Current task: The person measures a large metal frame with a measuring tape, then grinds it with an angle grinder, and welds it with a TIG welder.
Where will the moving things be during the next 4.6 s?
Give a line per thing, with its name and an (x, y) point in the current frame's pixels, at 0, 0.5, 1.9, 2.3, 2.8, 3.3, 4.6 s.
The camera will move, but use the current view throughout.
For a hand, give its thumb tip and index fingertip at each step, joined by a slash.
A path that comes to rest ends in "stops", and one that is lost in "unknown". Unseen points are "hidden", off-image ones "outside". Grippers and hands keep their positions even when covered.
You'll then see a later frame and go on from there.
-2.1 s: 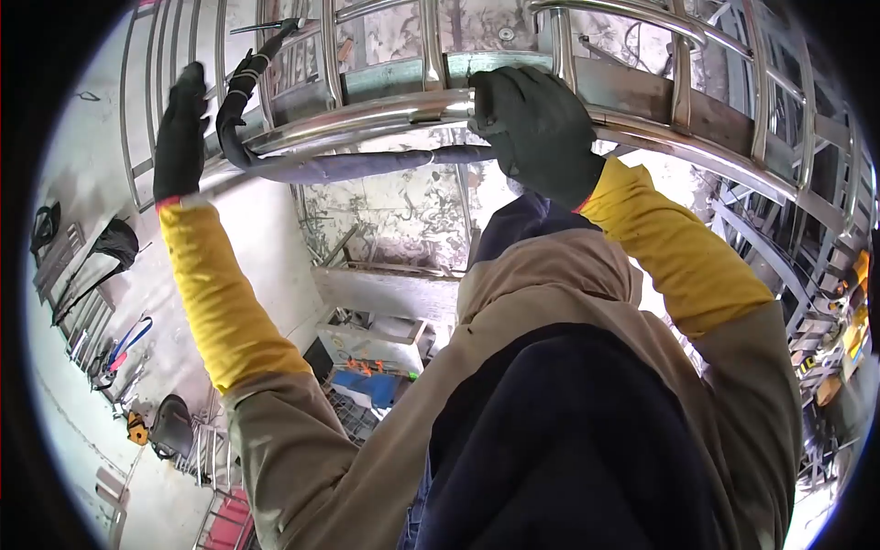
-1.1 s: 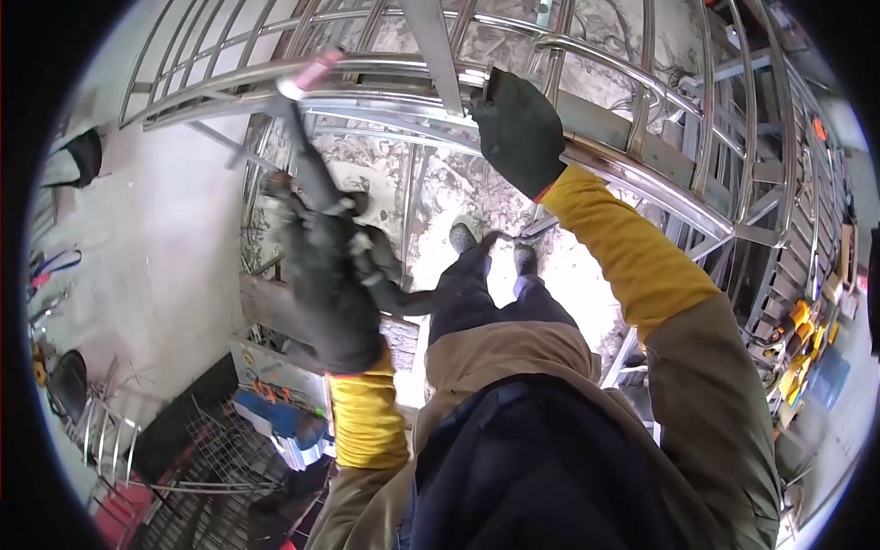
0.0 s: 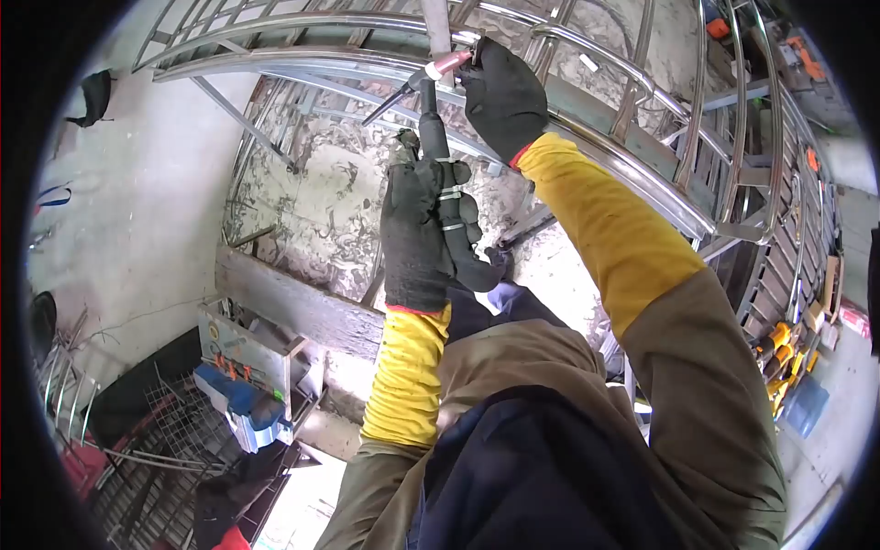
TIG welding torch with pink nozzle: (435, 140) (434, 141) (441, 142) (444, 140) (445, 140) (390, 207) outside
left hand: (420, 168)/(438, 159) (423, 168)/(442, 164) (431, 173)/(460, 173) (430, 174)/(465, 172) (425, 174)/(471, 174) (383, 232)/(418, 226) outside
right hand: (476, 76)/(476, 54) (470, 74)/(476, 52) (464, 71)/(473, 56) (466, 71)/(473, 55) (462, 68)/(468, 55) (473, 80)/(477, 52) (479, 87)/(497, 35)

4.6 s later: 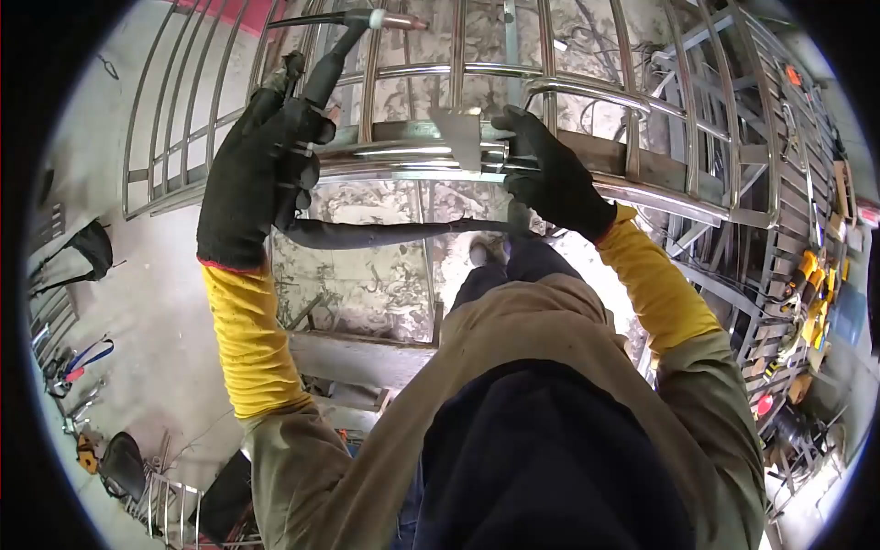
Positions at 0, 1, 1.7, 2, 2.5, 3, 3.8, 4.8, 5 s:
TIG welding torch with pink nozzle: (320, 85) (405, 96) (411, 121) (409, 123) (410, 119) (409, 121) (409, 121) (410, 113) (408, 122)
left hand: (300, 105)/(304, 83) (340, 98)/(349, 74) (365, 113)/(349, 114) (355, 123)/(351, 115) (361, 126)/(359, 116) (358, 130)/(359, 116) (348, 140)/(359, 111) (359, 127)/(366, 112) (348, 136)/(358, 115)
right hand: (508, 181)/(506, 121) (499, 173)/(495, 152) (502, 171)/(496, 149) (500, 171)/(495, 149) (498, 167)/(495, 147) (499, 166)/(498, 149) (492, 176)/(494, 151) (496, 197)/(486, 150) (492, 177)/(494, 156)

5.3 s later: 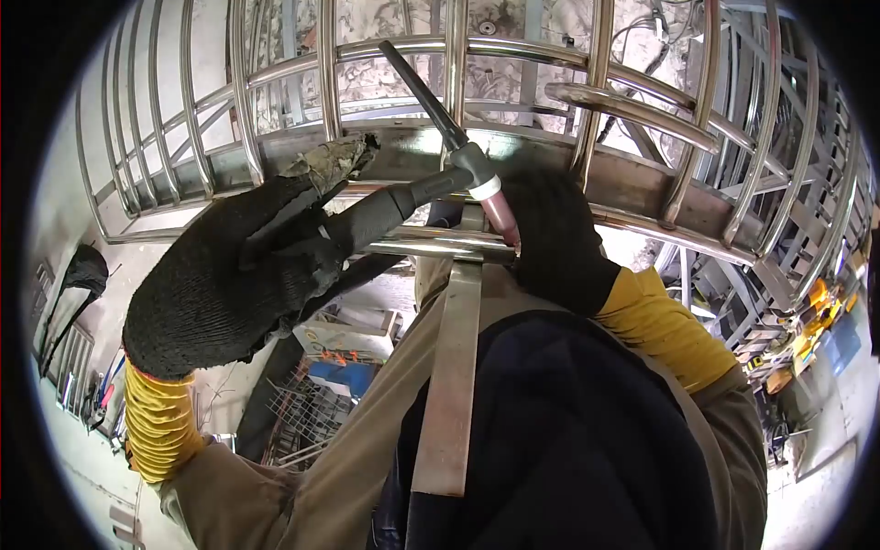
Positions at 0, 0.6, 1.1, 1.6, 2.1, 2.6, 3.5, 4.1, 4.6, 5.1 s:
TIG welding torch with pink nozzle: (385, 209) (301, 110) (220, 122) (223, 128) (207, 166) (204, 171) (197, 161) (268, 139) (272, 147) (275, 155)
left hand: (307, 285)/(315, 191) (258, 171)/(287, 129) (236, 165)/(236, 145) (244, 171)/(222, 132) (236, 193)/(231, 164) (245, 201)/(237, 171) (227, 203)/(226, 158) (234, 166)/(183, 135) (203, 329)/(142, 304) (537, 234)/(507, 234)
right hand: (505, 223)/(509, 209) (497, 241)/(503, 198) (553, 245)/(535, 204) (577, 251)/(570, 233) (504, 244)/(521, 233) (495, 207)/(524, 188) (495, 250)/(496, 196) (551, 200)/(517, 145) (546, 198)/(511, 154) (532, 214)/(505, 206)

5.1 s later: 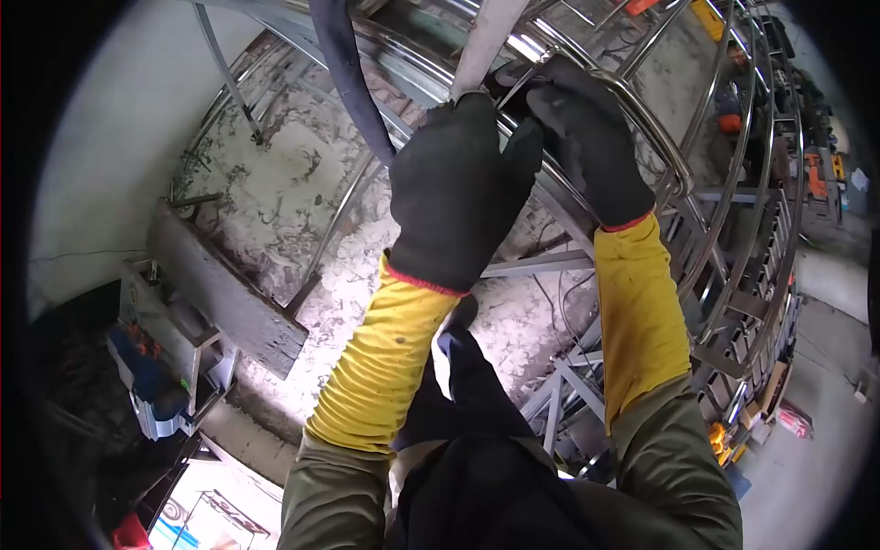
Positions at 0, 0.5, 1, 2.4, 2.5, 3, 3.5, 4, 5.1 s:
left hand: (526, 136)/(493, 117) (508, 115)/(492, 114) (514, 105)/(479, 120) (274, 373)/(283, 373) (261, 353)/(270, 354) (286, 376)/(299, 375) (280, 294)/(278, 306) (280, 313)/(281, 320) (668, 428)/(661, 416)
right hand: (541, 98)/(521, 73) (518, 109)/(512, 85) (537, 70)/(513, 76) (485, 376)/(484, 370) (441, 383)/(441, 375) (356, 403)/(359, 397) (444, 435)/(446, 418) (489, 470)/(486, 452) (666, 498)/(675, 496)

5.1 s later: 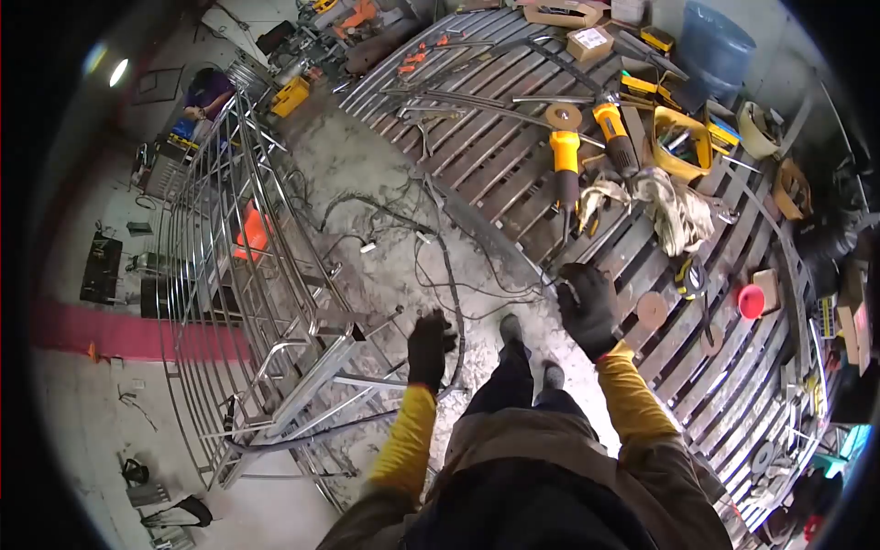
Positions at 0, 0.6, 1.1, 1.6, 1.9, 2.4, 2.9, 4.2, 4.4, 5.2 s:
T-shaped steel tube hammer: (433, 111) (433, 111) (439, 111) (413, 76) (406, 247) (383, 428) (311, 457) (262, 442) stops
left hand: (437, 319)/(442, 317) (403, 117)/(396, 117) (404, 102)/(394, 106) (381, 79)/(386, 84) (370, 243)/(366, 199) (350, 449)/(346, 419) (327, 488)/(335, 481) (264, 448)/(271, 447) (267, 453)/(267, 448) (271, 455)/(274, 456)
right hand: (565, 288)/(565, 272) (482, 202)/(482, 180) (483, 199)/(481, 179) (482, 208)/(480, 187) (489, 208)/(481, 193) (378, 440)/(371, 429) (300, 465)/(302, 459) (273, 424)/(271, 413) (274, 423)/(271, 413) (271, 413)/(263, 403)

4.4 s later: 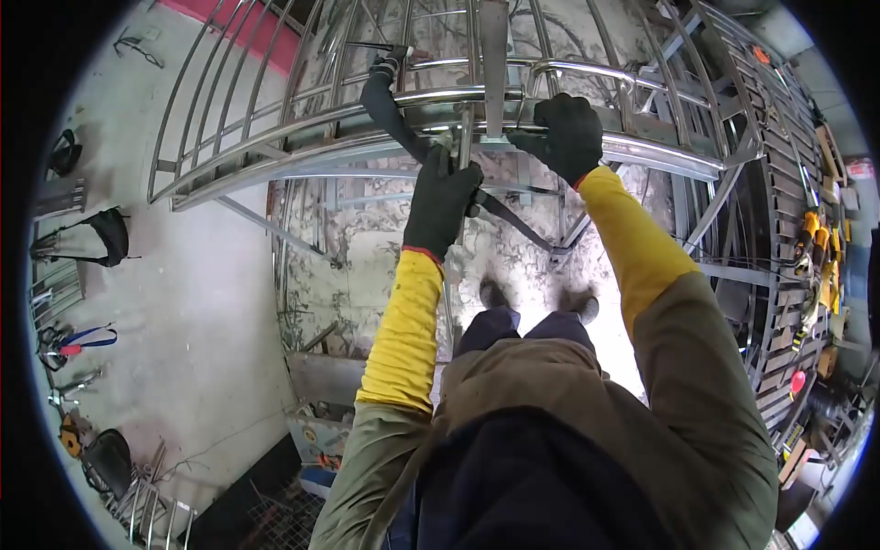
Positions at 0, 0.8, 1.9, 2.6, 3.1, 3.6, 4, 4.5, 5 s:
T-shaped steel tube hammer: (465, 146) (455, 153) (496, 173) (488, 183) (504, 163) (480, 188) (489, 183) (486, 307) (452, 399)
left hand: (478, 170)/(470, 162) (464, 178)/(455, 183) (515, 194)/(531, 193) (506, 204)/(519, 202) (523, 190)/(519, 187) (516, 195)/(515, 195) (525, 188)/(523, 191) (508, 324)/(507, 324) (447, 391)/(452, 399)
right hand: (517, 136)/(541, 120) (542, 122)/(544, 98) (527, 110)/(522, 110) (530, 107)/(518, 108) (527, 103)/(516, 105) (524, 102)/(515, 105) (526, 103)/(514, 106) (529, 94)/(516, 89) (547, 142)/(543, 116)

